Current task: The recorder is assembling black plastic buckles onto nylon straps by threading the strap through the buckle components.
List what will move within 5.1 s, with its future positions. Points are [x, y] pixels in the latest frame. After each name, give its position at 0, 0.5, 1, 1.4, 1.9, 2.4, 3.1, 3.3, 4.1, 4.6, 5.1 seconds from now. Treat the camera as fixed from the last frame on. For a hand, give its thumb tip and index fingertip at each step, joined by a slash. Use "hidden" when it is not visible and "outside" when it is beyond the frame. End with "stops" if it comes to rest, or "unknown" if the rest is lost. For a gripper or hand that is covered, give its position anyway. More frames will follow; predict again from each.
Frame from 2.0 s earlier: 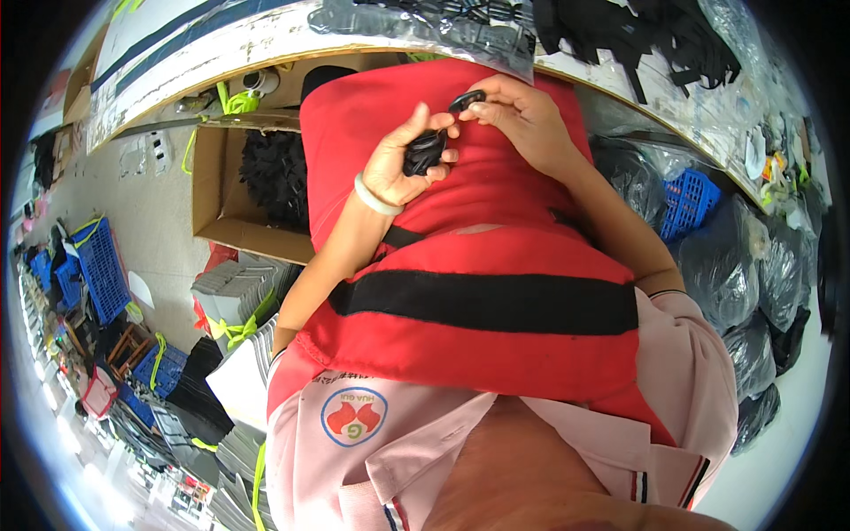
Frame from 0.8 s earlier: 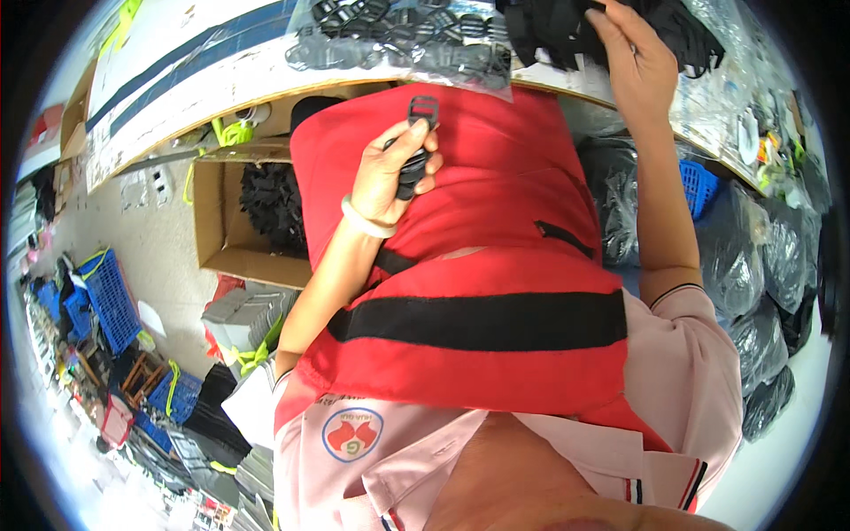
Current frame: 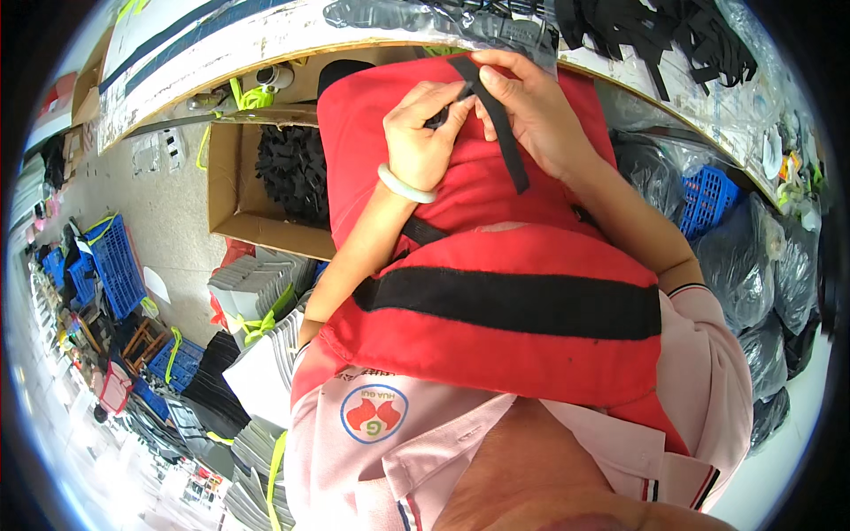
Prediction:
handful of black plastic buckles: [436, 118] [439, 138] [440, 142] [434, 146] [430, 153] [428, 177] [294, 237] [395, 209] [406, 162] [417, 155] [426, 157]
black plastic buckle: [466, 90] [460, 83] [462, 95] [460, 108] [465, 120] [464, 150] hidden hidden hidden hidden hidden
black nylon strap: [499, 119] [481, 98] [479, 119] [473, 131] [450, 108] [462, 145] hidden hidden hidden hidden hidden
black plastic buckle: hidden hidden hidden hidden hidden hidden hidden [379, 189] [415, 119] [436, 112] [447, 113]
left hand: [470, 103]/[467, 84] [450, 94]/[460, 91] [456, 107]/[452, 95] [459, 124]/[456, 103] [457, 131]/[459, 115] [460, 163]/[462, 147] [286, 206]/[273, 186] [411, 181]/[403, 143] [402, 121]/[426, 131] [419, 110]/[438, 117] [430, 114]/[445, 122]
right hand: [495, 73]/[474, 82] [490, 102]/[490, 93] [484, 113]/[491, 125] [475, 115]/[479, 127] [483, 108]/[463, 103] [468, 116]/[462, 116] [414, 145]/[407, 137] [391, 179]/[376, 172] [595, 12]/outside [601, 37]/[597, 22] [608, 40]/[604, 29]

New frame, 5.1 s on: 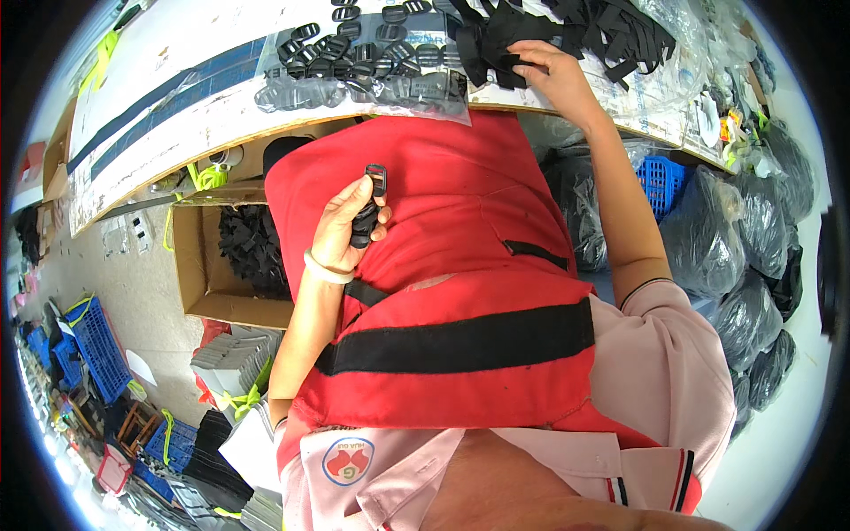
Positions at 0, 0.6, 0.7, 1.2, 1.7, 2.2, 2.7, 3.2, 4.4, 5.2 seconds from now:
handful of black plastic buckles: [364, 224] [370, 222] [375, 214] [376, 205] [359, 224] [367, 214] [366, 216] [361, 245] [354, 245] [354, 236]
black plastic buckle: [376, 179] [381, 175] [388, 164] [381, 152] [381, 173] [366, 162] [367, 168] [377, 207] [354, 198] [349, 189]
black nylon strap: hidden hidden hidden [431, 197] [416, 184] [391, 176] [384, 190] [379, 221] [376, 234] [368, 213]
left hand: [361, 183]/[376, 188] [373, 175]/[387, 183] [377, 170]/[393, 174] [384, 171]/[384, 155] [365, 184]/[368, 165] [362, 169]/[367, 161] [366, 179]/[362, 166] [370, 217]/[368, 204] [349, 206]/[349, 195] [345, 198]/[344, 187]
right hand: [518, 69]/[514, 58] [551, 10]/[554, 12] outside/[581, 3] [397, 161]/[390, 173] [395, 157]/[384, 164] [393, 169]/[400, 173] [388, 176]/[393, 186] [386, 192]/[384, 203] [393, 218]/[373, 208] [383, 225]/[391, 226]

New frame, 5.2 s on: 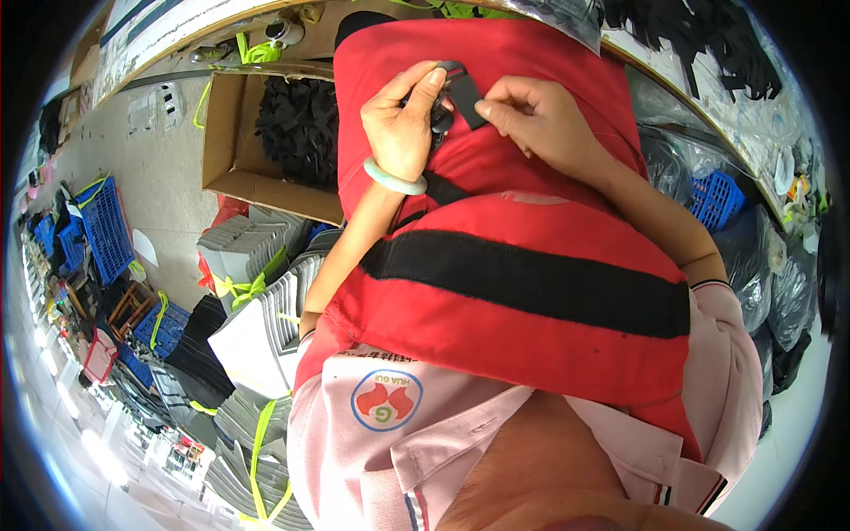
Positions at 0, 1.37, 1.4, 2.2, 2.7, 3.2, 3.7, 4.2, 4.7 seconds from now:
handful of black plastic buckles: [440, 122] [355, 171] [324, 173] [425, 131] [455, 139] [455, 110] [461, 112] [492, 98] [457, 89]
black plastic buckle: [449, 70] [374, 123] [337, 121] hidden hidden hidden hidden hidden hidden
black nylon strap: [466, 101] [370, 100] [331, 101] hidden hidden hidden hidden hidden hidden
black plastic buckle: hidden hidden hidden [464, 81] [494, 111] [475, 69] [489, 69] [517, 51] [500, 68]
black nylon strap: hidden hidden hidden hidden hidden hidden hidden [566, 119] [535, 99]
left hand: [443, 78]/[442, 67] [354, 134]/[343, 111] [318, 136]/[303, 109] [419, 82]/[441, 72] [484, 104]/[492, 111] [455, 61]/[477, 71] [472, 65]/[489, 74] [515, 69]/[522, 69] [494, 79]/[495, 61]
right hand: [483, 117]/[489, 122] [430, 88]/[419, 71] [420, 93]/[406, 75] [473, 83]/[469, 88] [508, 105]/[498, 95] [654, 29]/[652, 21] [651, 39]/[651, 28] [537, 71]/[533, 91] [526, 55]/[504, 59]

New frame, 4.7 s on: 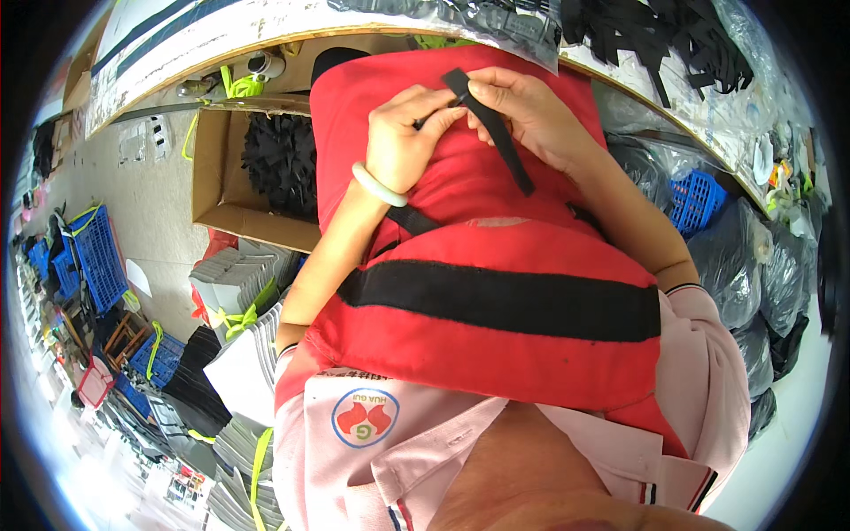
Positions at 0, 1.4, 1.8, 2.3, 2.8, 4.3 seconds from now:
handful of black plastic buckles: [421, 123] [416, 144] [408, 152] [285, 197] [395, 179] [413, 118]
black plastic buckle: [460, 100] [464, 108] [464, 130] [319, 164] hidden hidden
black nylon strap: [494, 126] [464, 119] [460, 120] [312, 144] hidden hidden
black plastic buckle: hidden hidden hidden hidden [401, 143] [453, 86]
left hand: [455, 110]/[455, 93] [447, 121]/[454, 107] [449, 138]/[458, 126] [314, 185]/[310, 159] [420, 165]/[407, 104] [450, 103]/[455, 94]
right hand: [482, 84]/[463, 90] [477, 98]/[466, 102] [474, 98]/[469, 101] [412, 132]/[403, 122] [413, 139]/[413, 142] [474, 99]/[470, 111]

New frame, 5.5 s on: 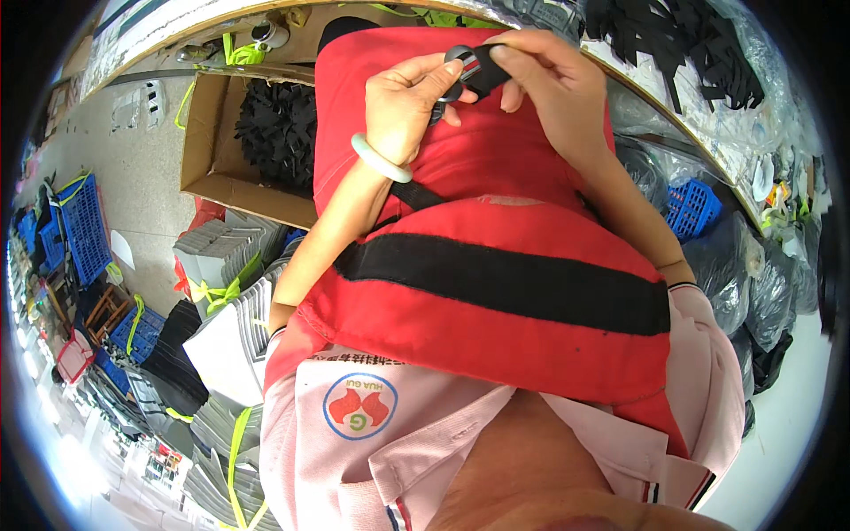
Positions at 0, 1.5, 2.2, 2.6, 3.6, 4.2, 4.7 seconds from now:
handful of black plastic buckles: [436, 110] [408, 129] [382, 127] [393, 115] [446, 109] [419, 89] [429, 113]
black plastic buckle: [461, 62] [465, 119] hidden hidden hidden hidden hidden
black nylon strap: [487, 70] [463, 104] hidden hidden hidden hidden hidden
black plastic buckle: hidden hidden [411, 123] [431, 104] [474, 60] [465, 57] [459, 72]
black nylon strap: hidden hidden hidden hidden [542, 113] [522, 115] [493, 117]
left hand: [457, 66]/[463, 61] [454, 125]/[460, 113] [400, 95]/[410, 83] [424, 112]/[431, 87] [465, 67]/[469, 64] [459, 76]/[452, 60] [441, 72]/[460, 70]
right hand: [502, 56]/[491, 46] [474, 75]/[470, 77] [406, 109]/[404, 115] [446, 95]/[438, 108] [518, 63]/[508, 68] [493, 57]/[478, 74] [480, 72]/[474, 58]

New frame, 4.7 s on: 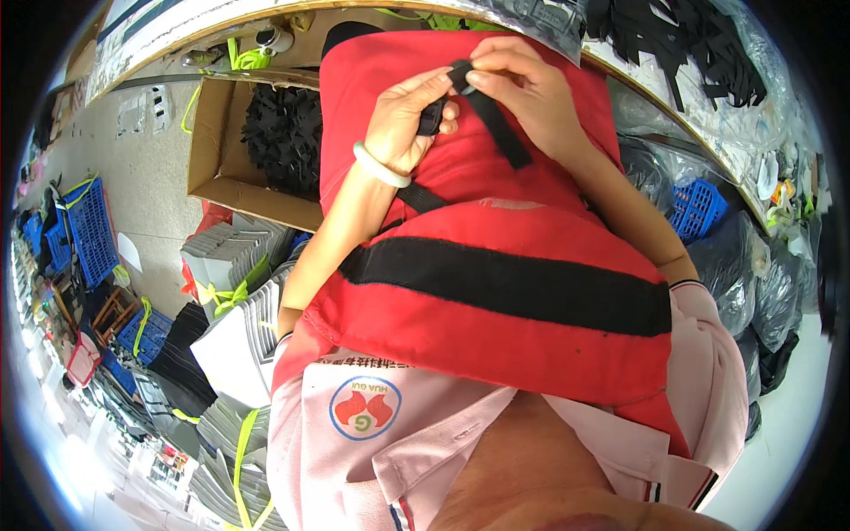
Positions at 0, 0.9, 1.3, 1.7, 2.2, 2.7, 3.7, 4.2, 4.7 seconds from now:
handful of black plastic buckles: [430, 118] [433, 123] [425, 140] [420, 144] [272, 188] [416, 154] [431, 122] [438, 125] [446, 129]
black plastic buckle: [460, 77] [461, 75] [469, 111] [465, 115] hidden hidden hidden hidden hidden
black nylon strap: [494, 121] [468, 86] [467, 98] [461, 109] [281, 125] hidden hidden hidden hidden
black plastic buckle: hidden hidden hidden hidden hidden [416, 117] [448, 78] [458, 82] [470, 87]
left hand: [441, 77]/[461, 75] [456, 86]/[456, 73] [459, 119]/[465, 107] [453, 122]/[459, 109] [274, 156]/[260, 130] [446, 132]/[414, 58] [433, 79]/[450, 90] [447, 84]/[460, 91] [459, 89]/[470, 97]
right hand: [479, 76]/[473, 62] [488, 65]/[478, 70] [486, 67]/[479, 65] [470, 81]/[462, 78] [405, 103]/[393, 91] [430, 112]/[434, 121] [631, 9]/[633, 2] [621, 19]/[617, 4] [625, 22]/[616, 1]

